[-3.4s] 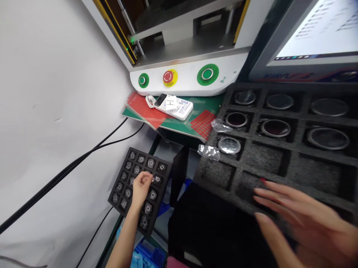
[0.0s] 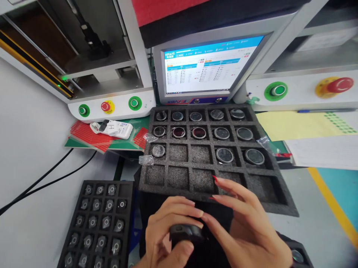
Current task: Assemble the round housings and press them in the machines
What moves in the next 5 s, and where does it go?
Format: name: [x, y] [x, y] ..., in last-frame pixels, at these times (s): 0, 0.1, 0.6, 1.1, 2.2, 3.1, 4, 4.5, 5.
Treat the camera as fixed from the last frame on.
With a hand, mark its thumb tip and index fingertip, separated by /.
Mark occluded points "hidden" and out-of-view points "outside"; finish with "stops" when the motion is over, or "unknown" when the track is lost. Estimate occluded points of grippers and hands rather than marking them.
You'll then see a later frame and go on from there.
round black watch housing: [187, 235] [185, 230] [187, 235] [187, 228] [204, 199] [204, 199] [211, 214] [216, 219] [213, 219]
left hand: [200, 253]/[205, 227] [195, 247]/[201, 224] [202, 251]/[203, 225] [200, 240]/[203, 218] [208, 217]/[201, 181] [200, 210]/[198, 179] [209, 217]/[218, 214] [207, 220]/[218, 205] [202, 221]/[215, 202]
right hand: [208, 206]/[211, 203] [211, 207]/[210, 210] [205, 208]/[204, 208] [207, 205]/[204, 213] [203, 203]/[208, 220] [211, 202]/[219, 201] [204, 216]/[201, 211] [206, 221]/[206, 220] [201, 218]/[203, 217]

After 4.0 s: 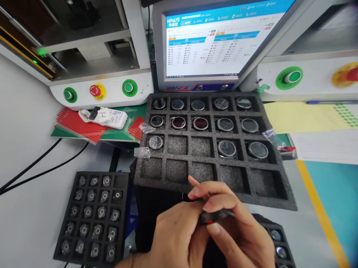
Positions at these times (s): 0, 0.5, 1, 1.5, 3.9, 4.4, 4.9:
round black watch housing: [215, 217] [220, 223] [216, 222] [207, 228] [186, 131] stops
round black watch housing: [117, 195] [117, 195] [117, 195] [117, 195] [108, 199] [189, 198] [208, 202]
left hand: [214, 224]/[224, 217] [213, 228]/[224, 208] [207, 227]/[221, 203] [212, 234]/[221, 226] [112, 189]/[111, 193] [191, 208]/[199, 191] [212, 223]/[212, 185]
right hand: [208, 219]/[205, 216] [209, 225]/[212, 227] [203, 222]/[207, 223] [203, 228]/[197, 220] [200, 198]/[219, 198] [200, 214]/[220, 218] [222, 220]/[243, 225]

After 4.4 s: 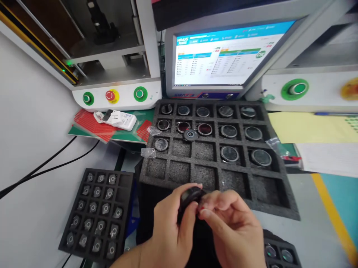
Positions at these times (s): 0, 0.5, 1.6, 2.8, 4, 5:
round black watch housing: [191, 198] [212, 202] [216, 200] [216, 217] [236, 228] [233, 224]
left hand: [192, 202]/[200, 187] [210, 217]/[211, 182] [209, 215]/[206, 181] [195, 220]/[209, 194] [210, 233]/[225, 213] [218, 231]/[236, 208]
right hand: [200, 206]/[217, 211] [218, 212]/[237, 218] [219, 210]/[239, 225] [213, 228]/[210, 200] [233, 227]/[225, 235] [233, 230]/[224, 217]

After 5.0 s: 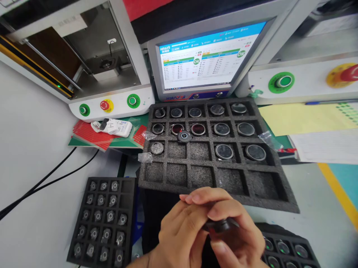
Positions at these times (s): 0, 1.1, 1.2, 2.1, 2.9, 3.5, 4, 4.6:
round black watch housing: [183, 136] [183, 136] [183, 136] [183, 136] [180, 136] [178, 136] [185, 140] [217, 152]
round black watch housing: [219, 224] [207, 219] [206, 223] [245, 141] [261, 135] [230, 113] [227, 116] [227, 117]
left hand: [205, 232]/[222, 208] [195, 229]/[206, 193] [194, 228]/[209, 194] [183, 141]/[181, 129] [180, 141]/[180, 129] [179, 139]/[179, 127] [188, 144]/[197, 121] [237, 150]/[245, 124]
right hand: [217, 230]/[208, 218] [204, 228]/[200, 223] [200, 228]/[194, 219] [240, 137]/[236, 142] [258, 130]/[253, 134] [234, 111]/[230, 115] [235, 123]/[223, 109] [228, 120]/[221, 113]

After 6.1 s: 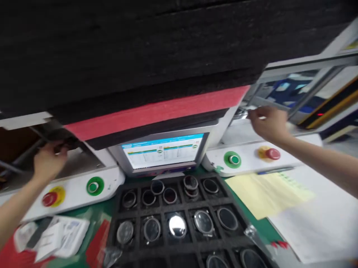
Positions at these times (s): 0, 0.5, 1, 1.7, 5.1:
round black watch housing: hidden hidden [80, 151] outside outside
round black watch housing: hidden hidden [259, 121] [210, 250] [210, 250]
right hand: [248, 111]/[252, 119] [235, 100]/[236, 104] [255, 123]/[257, 121] [198, 195]/[192, 181] [234, 96]/[235, 96]

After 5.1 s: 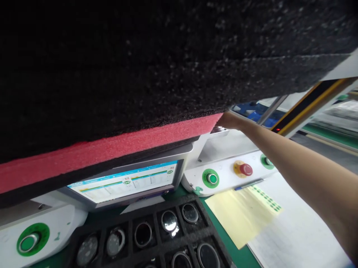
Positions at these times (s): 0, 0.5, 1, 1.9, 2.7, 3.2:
right hand: [207, 112]/[207, 112] [208, 113]/[209, 113] [208, 135]/[210, 131] [133, 256]/[141, 240] unknown

